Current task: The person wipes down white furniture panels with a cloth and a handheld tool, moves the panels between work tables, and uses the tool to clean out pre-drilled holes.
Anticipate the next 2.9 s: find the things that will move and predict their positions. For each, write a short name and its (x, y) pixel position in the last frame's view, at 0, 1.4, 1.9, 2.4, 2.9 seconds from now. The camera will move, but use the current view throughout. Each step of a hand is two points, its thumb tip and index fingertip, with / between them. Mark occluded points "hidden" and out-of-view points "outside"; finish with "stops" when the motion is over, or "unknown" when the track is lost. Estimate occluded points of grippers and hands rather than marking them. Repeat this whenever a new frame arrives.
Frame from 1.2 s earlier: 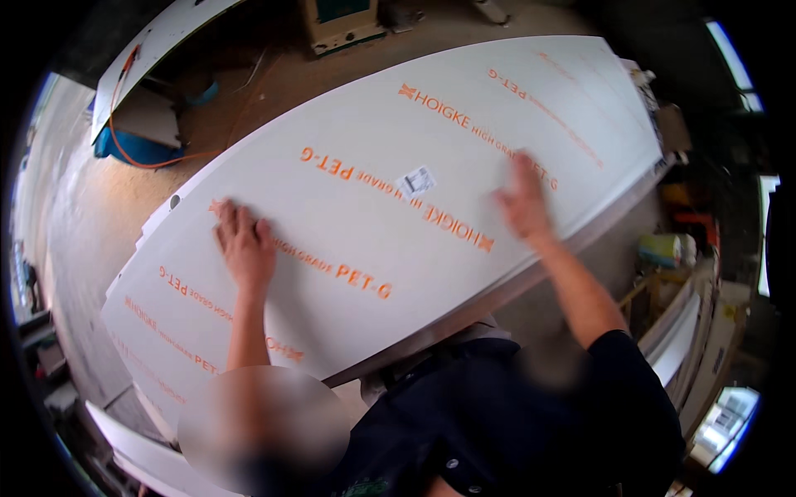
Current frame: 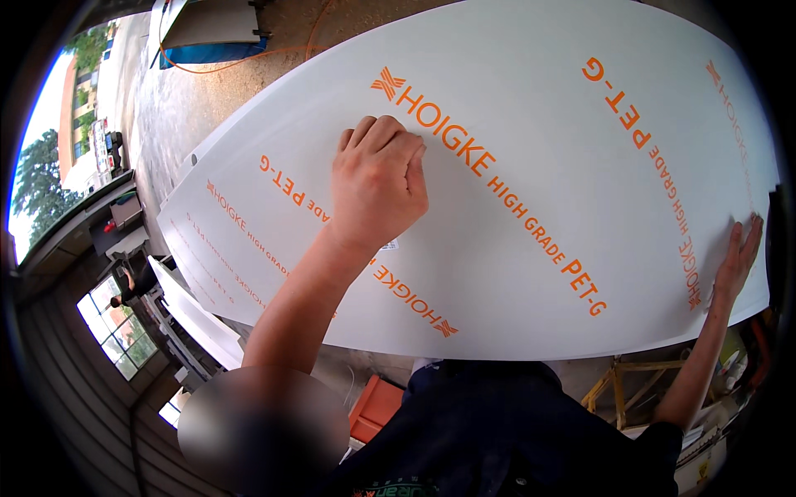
white wiping cloth: hidden (738, 262) (490, 210) (588, 273) hidden
small handheld scraper blade: (420, 137) (434, 169) (341, 203) hidden hidden
left hand: (408, 148)/(412, 153) (424, 178)/(430, 171) (366, 213)/(351, 190) (499, 274)/(488, 239) (499, 277)/(502, 263)

